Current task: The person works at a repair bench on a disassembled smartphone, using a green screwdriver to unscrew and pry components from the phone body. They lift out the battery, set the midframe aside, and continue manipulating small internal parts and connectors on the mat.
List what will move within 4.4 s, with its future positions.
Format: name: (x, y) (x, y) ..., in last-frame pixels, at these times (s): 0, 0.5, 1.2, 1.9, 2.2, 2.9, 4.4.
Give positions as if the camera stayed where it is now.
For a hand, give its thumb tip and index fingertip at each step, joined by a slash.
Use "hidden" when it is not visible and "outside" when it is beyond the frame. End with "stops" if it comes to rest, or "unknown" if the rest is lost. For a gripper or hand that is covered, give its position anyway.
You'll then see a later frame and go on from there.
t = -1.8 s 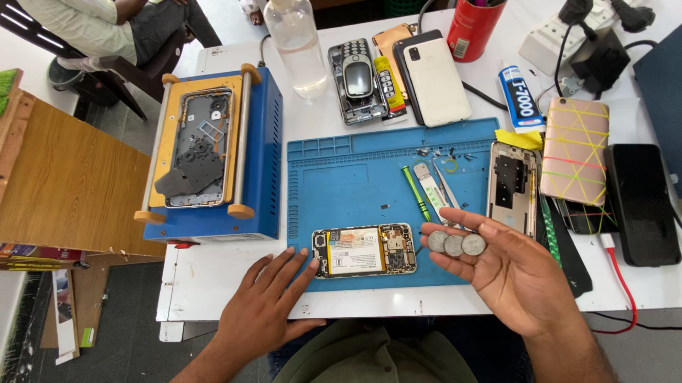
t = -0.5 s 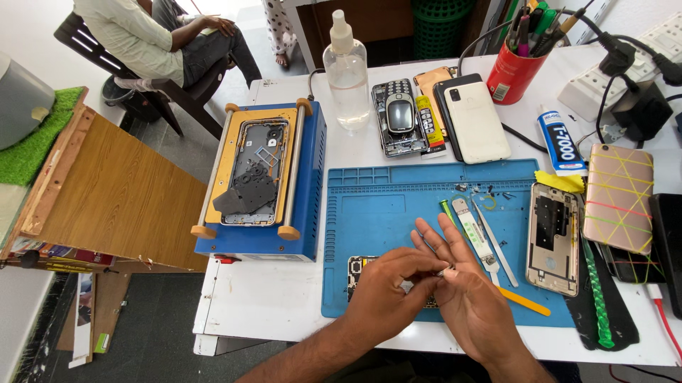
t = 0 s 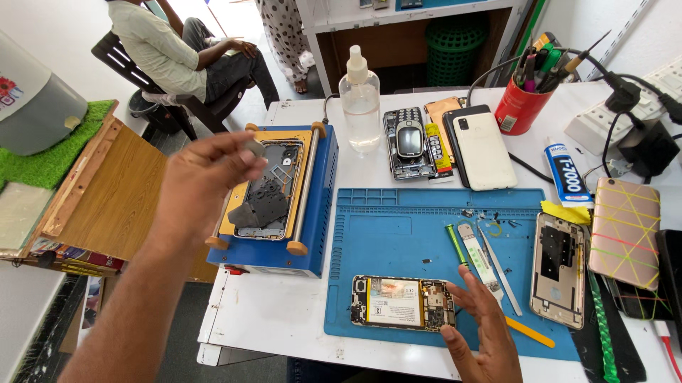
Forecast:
silver coins: (254, 151) (209, 92) (210, 89) hidden hidden hidden hidden
opened smartphone body with battery: (403, 302) (403, 302) (403, 302) (403, 302) (403, 302) (404, 306) (401, 273)
phone motherboard: (437, 304) (437, 304) (437, 304) (437, 304) (437, 304) (437, 308) (433, 265)
left hand: (245, 157)/(250, 139) (208, 88)/(210, 77) (214, 77)/(211, 70) (212, 51)/(223, 44) (217, 104)/(224, 97) (391, 338)/(406, 269) (399, 309)/(395, 252)
right hand: (446, 322)/(469, 274) (447, 330)/(455, 294) (446, 333)/(444, 308) (449, 305)/(451, 284) (449, 320)/(443, 300) (477, 275)/(476, 259) (474, 257)/(478, 247)

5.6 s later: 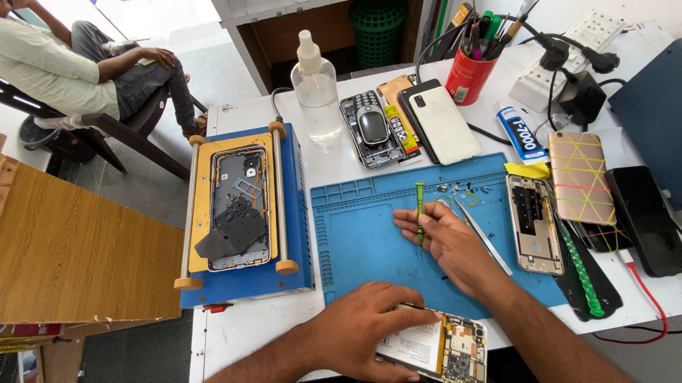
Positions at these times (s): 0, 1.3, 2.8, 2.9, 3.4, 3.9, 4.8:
opened smartphone body with battery: (424, 343) (402, 279) (381, 270) (381, 270) (410, 278) (404, 281) (402, 281)
green screwdriver: (420, 215) (496, 256) (512, 325) (509, 325) (524, 313) (491, 257) (482, 279)
phone motherboard: (465, 349) (438, 275) (436, 294) (436, 294) (430, 275) stops
left hand: (413, 378)/(432, 318) (391, 315)/(376, 241) (489, 246)/(489, 241) (505, 240)/(502, 235) (427, 291)/(422, 243) (408, 328)/(397, 254) (402, 316)/(397, 257)
right hand: (424, 214)/(410, 214) (485, 266)/(524, 223) (497, 334)/(546, 305) (494, 335)/(543, 306) (513, 321)/(553, 286) (480, 263)/(512, 232) (470, 288)/(503, 254)

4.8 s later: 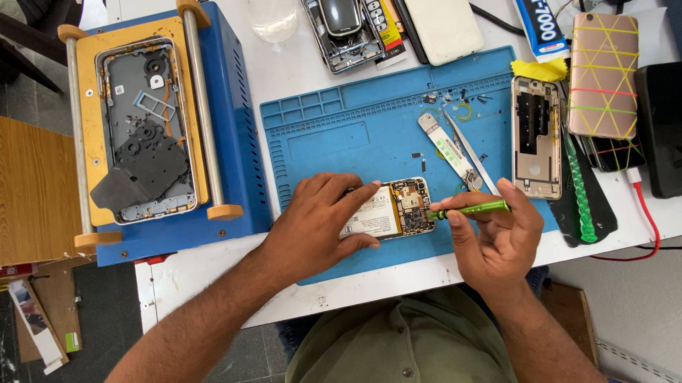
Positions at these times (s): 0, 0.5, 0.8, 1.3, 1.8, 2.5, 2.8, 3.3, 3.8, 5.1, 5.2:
green screwdriver: (469, 210) (451, 211) (449, 211) (428, 214) (415, 211) (419, 205) (414, 200) (422, 199) (511, 171) (499, 214) (494, 217)
left hand: (377, 249)/(373, 185) (380, 248)/(378, 187) (380, 248)/(378, 187) (379, 246)/(378, 187) (380, 247)/(379, 188) (379, 245)/(382, 197) (379, 248)/(391, 217) (381, 251)/(395, 220) (379, 253)/(391, 221) (372, 261)/(358, 177) (372, 260)/(357, 180)
right hand: (453, 219)/(497, 181) (437, 217)/(472, 187) (437, 218)/(468, 187) (422, 221)/(432, 194) (408, 218)/(409, 189) (419, 209)/(414, 178) (412, 216)/(411, 180) (410, 217)/(431, 168) (483, 186)/(492, 167) (470, 218)/(531, 188) (469, 221)/(524, 194)

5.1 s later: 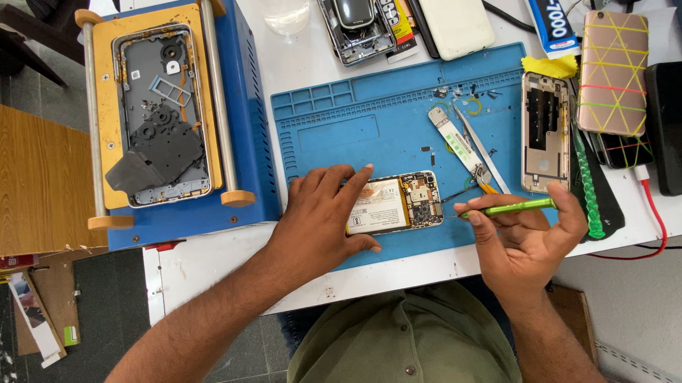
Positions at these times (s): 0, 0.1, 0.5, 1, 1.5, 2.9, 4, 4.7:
green screwdriver: (507, 209) (502, 211) (506, 214) (437, 172) (422, 156) (439, 209) (477, 206) (465, 207)
right hand: (477, 213)/(540, 183) (476, 216)/(533, 188) (480, 217)/(541, 193) (421, 216)/(423, 180) (414, 189)/(417, 176) (419, 248)/(419, 208) (450, 228)/(453, 203) (440, 232)/(444, 210)

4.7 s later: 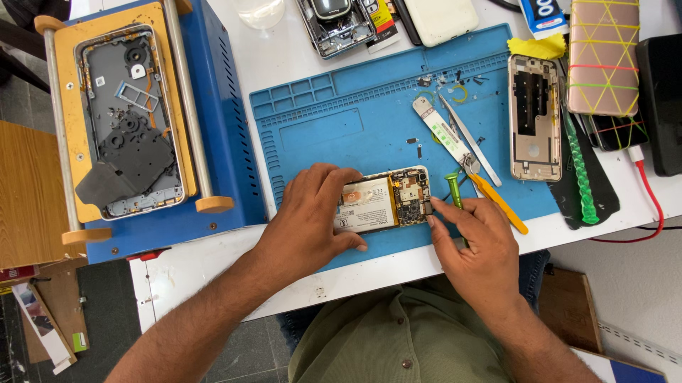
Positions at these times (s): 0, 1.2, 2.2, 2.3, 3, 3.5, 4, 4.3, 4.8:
opened smartphone body with battery: (373, 202) (374, 204) (373, 203) (373, 203) (372, 203) (373, 204) (373, 206) (379, 213) (382, 214)
green screwdriver: (456, 198) (458, 198) (451, 158) (450, 156) (452, 167) (448, 157) (443, 158) (442, 161) (441, 165)
left hand: (366, 251)/(355, 178) (367, 251)/(356, 178) (367, 250)/(356, 178) (367, 250)/(356, 178) (367, 250)/(356, 178) (366, 251)/(360, 175) (380, 237)/(364, 176) (400, 196)/(402, 181) (393, 184)/(399, 182)
right hand: (432, 224)/(435, 202) (426, 215)/(434, 209) (421, 184)/(428, 173) (422, 186)/(427, 175) (428, 183)/(426, 174) (416, 192)/(420, 156) (414, 197)/(416, 158) stops

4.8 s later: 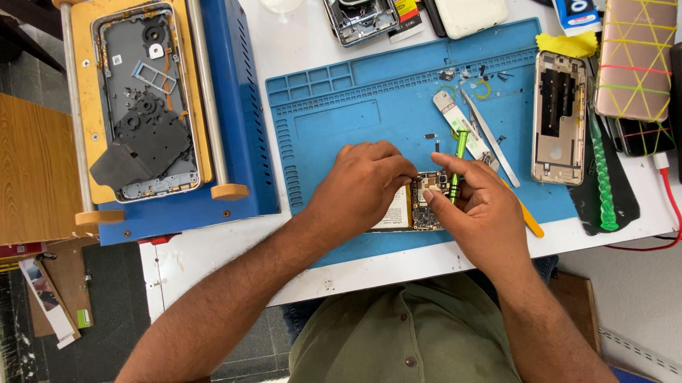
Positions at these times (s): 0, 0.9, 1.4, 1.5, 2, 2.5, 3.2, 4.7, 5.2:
opened smartphone body with battery: (393, 210) (394, 213) (394, 212) (394, 213) (396, 197) (393, 196) (393, 195) (395, 192) (406, 176)
green screwdriver: (457, 163) (455, 169) (458, 169) (465, 170) (476, 186) (480, 201) (486, 195) (536, 119) (450, 208)
phone motherboard: (428, 202) (428, 201) (429, 202) (431, 203) (436, 206) (437, 217) (443, 210) (486, 145) (490, 140)
left hand: (406, 180)/(413, 177) (408, 187)/(406, 178) (406, 182)/(409, 174) (407, 183)/(410, 175) (401, 227)/(401, 216) (408, 234)/(403, 230) (407, 235)/(402, 232) (399, 234)/(380, 163) (402, 216)/(388, 154)
right hand: (427, 195)/(432, 158) (430, 189)/(431, 169) (432, 193)/(434, 170) (435, 195)/(437, 171) (437, 221)/(451, 177) (434, 229)/(451, 198) (437, 222)/(455, 191) (503, 153)/(504, 121) (453, 177)/(433, 179)

